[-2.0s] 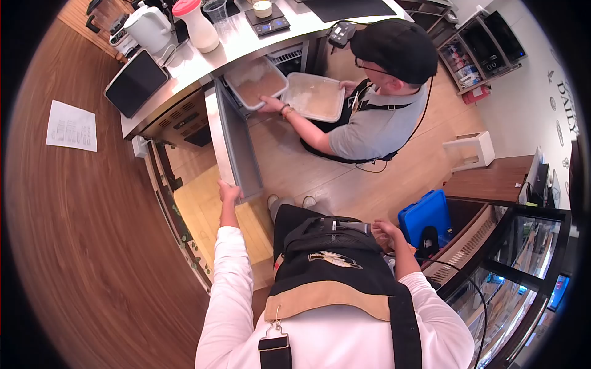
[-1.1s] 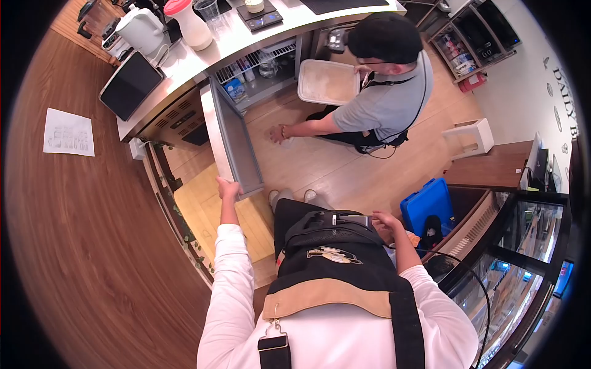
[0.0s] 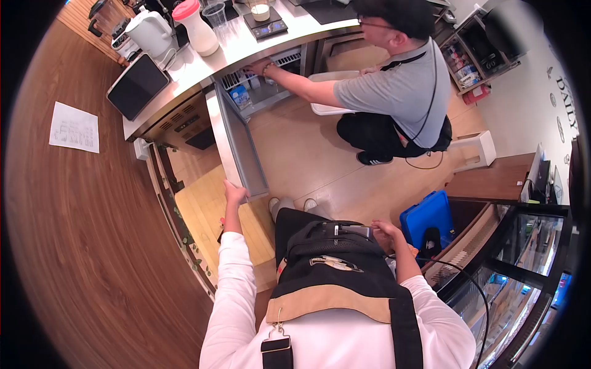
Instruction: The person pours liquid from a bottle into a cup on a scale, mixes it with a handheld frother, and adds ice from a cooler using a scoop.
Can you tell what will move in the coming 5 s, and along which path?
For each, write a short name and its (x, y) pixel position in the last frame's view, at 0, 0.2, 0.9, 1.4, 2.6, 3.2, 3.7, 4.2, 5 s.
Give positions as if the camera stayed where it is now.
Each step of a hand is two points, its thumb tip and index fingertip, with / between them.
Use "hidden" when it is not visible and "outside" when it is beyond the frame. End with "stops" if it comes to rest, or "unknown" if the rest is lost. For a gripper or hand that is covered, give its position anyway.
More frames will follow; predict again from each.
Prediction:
stainless steel fridge door: (236, 138) (241, 136) (270, 74) hidden hidden hidden hidden hidden hidden
left hand: (247, 194)/(228, 179) (268, 183)/(247, 172) (234, 197)/(234, 199) (233, 134)/(233, 135) (265, 45)/(270, 55) outside outside outside outside
right hand: (371, 223)/(372, 219) (349, 190)/(350, 184) (307, 84)/(307, 62) (315, 4)/(318, 7) unknown

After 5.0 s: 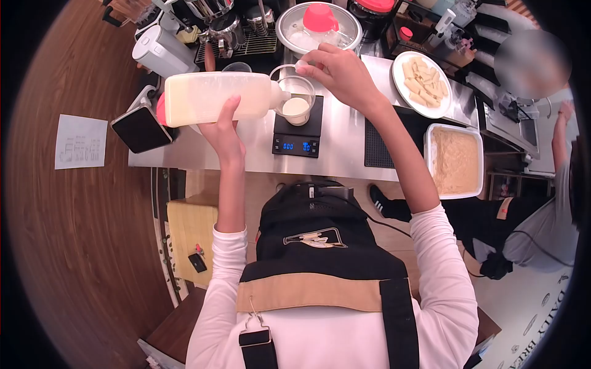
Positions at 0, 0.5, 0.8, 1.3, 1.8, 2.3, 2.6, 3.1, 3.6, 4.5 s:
translucent squeeze bottle with cream-colored contents: (222, 98) (227, 85) (222, 80) (220, 78) (219, 75) (220, 75) (219, 74) (222, 73) stops
left hand: (235, 95)/(211, 83) (239, 86)/(215, 70) (238, 81)/(214, 67) (232, 79)/(213, 65) (229, 78)/(212, 64) (229, 77)/(213, 64) (226, 77)/(211, 63) (225, 71)/(222, 64) (229, 68)/(228, 62) (227, 71)/(230, 64)
right hand: (300, 71)/(307, 65) (308, 72)/(312, 68) (307, 78)/(312, 71) (305, 82)/(310, 75) (306, 84)/(310, 77) (305, 89)/(311, 82) (307, 87)/(309, 82) (307, 80)/(313, 77) (305, 84)/(313, 84) (306, 91)/(312, 87)

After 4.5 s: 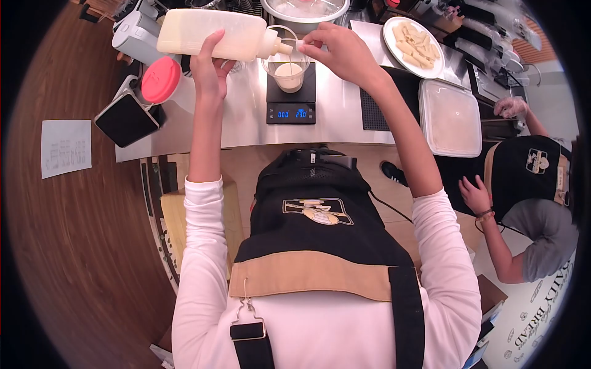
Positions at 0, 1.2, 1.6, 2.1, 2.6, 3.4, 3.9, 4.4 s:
translucent squeeze bottle with cream-colored contents: (215, 35) (215, 36) (218, 36) (218, 33) outside hidden hidden hidden
left hand: (218, 32)/(219, 30) (214, 31)/(216, 32) (217, 30)/(224, 33) (208, 26)/(222, 30) outside (342, 51)/(348, 47) (346, 37)/(351, 37) (368, 68)/(365, 60)
right hand: (303, 47)/(308, 45) (300, 46)/(304, 43) (297, 40)/(297, 35) (344, 9)/(350, 3) (310, 44)/outside unknown

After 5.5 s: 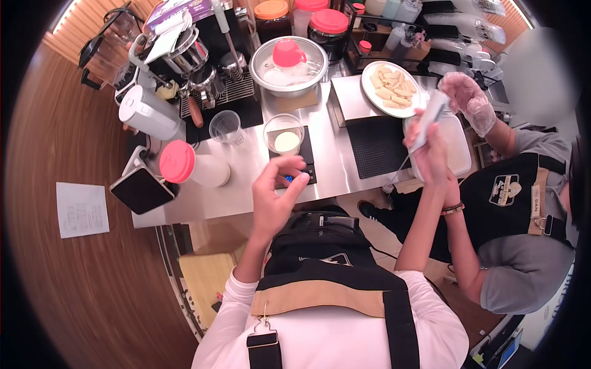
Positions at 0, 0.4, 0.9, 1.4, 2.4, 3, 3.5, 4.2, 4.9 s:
clear plastic cup with cream: (284, 137) (285, 138) (285, 139) (241, 189) (240, 190) (232, 193) stops
white handheld milk frother: (428, 120) (259, 139) (272, 127) (231, 182) (226, 178) (227, 178) (225, 179) (231, 180) (223, 182)
left hand: (306, 176)/(302, 161) (257, 150)/(250, 126) (280, 130)/(268, 116) (225, 197)/(213, 182) (215, 197)/(207, 180) (215, 200)/(205, 182) (215, 199)/(207, 183) (220, 198)/(213, 181) (212, 203)/(204, 186)
right hand: (437, 123)/(413, 111) (273, 169)/(274, 126) (271, 161)/(281, 120) (231, 205)/(234, 171) (240, 208)/(242, 179) (224, 214)/(229, 175) stops

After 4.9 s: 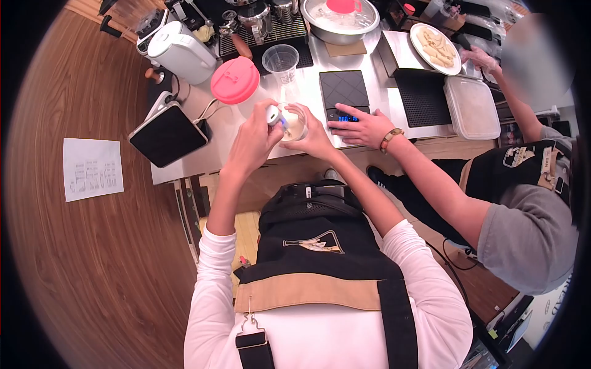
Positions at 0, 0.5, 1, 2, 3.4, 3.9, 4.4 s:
clear plastic cup with cream: (292, 125) (290, 131) (288, 136) (288, 132) (290, 134) (292, 133) (295, 133)
white handheld milk frother: (275, 116) (272, 132) (278, 158) (282, 150) (272, 160) (276, 158) (276, 159)
left hand: (278, 126)/(271, 105) (276, 139)/(267, 119) (280, 171)/(275, 155) (284, 161)/(278, 143) (275, 167)/(266, 152) (277, 166)/(270, 152) (279, 165)/(273, 149)
right hand: (282, 145)/(290, 104) (283, 152)/(289, 111) (290, 154)/(289, 116) (287, 150)/(289, 110) (289, 153)/(293, 114) stops

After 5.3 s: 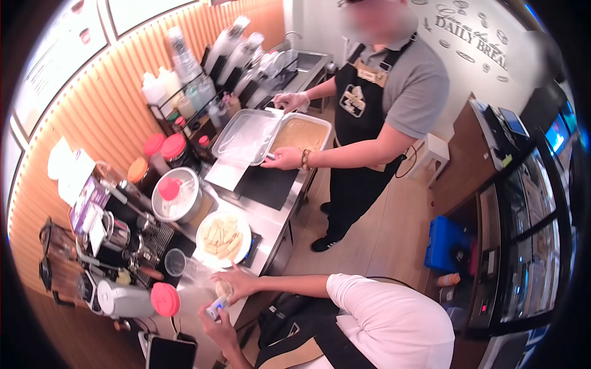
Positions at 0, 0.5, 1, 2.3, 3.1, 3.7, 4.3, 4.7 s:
white handheld milk frother: (216, 307) (216, 308) (217, 308) (200, 303) (201, 315) (210, 307) (209, 313) (212, 307)
left hand: (220, 310)/(208, 304) (218, 308)/(208, 304) (219, 309)/(208, 303) (204, 304)/(192, 299) (204, 316)/(192, 310) (213, 308)/(203, 303) (212, 313)/(201, 309) (214, 308)/(204, 303)

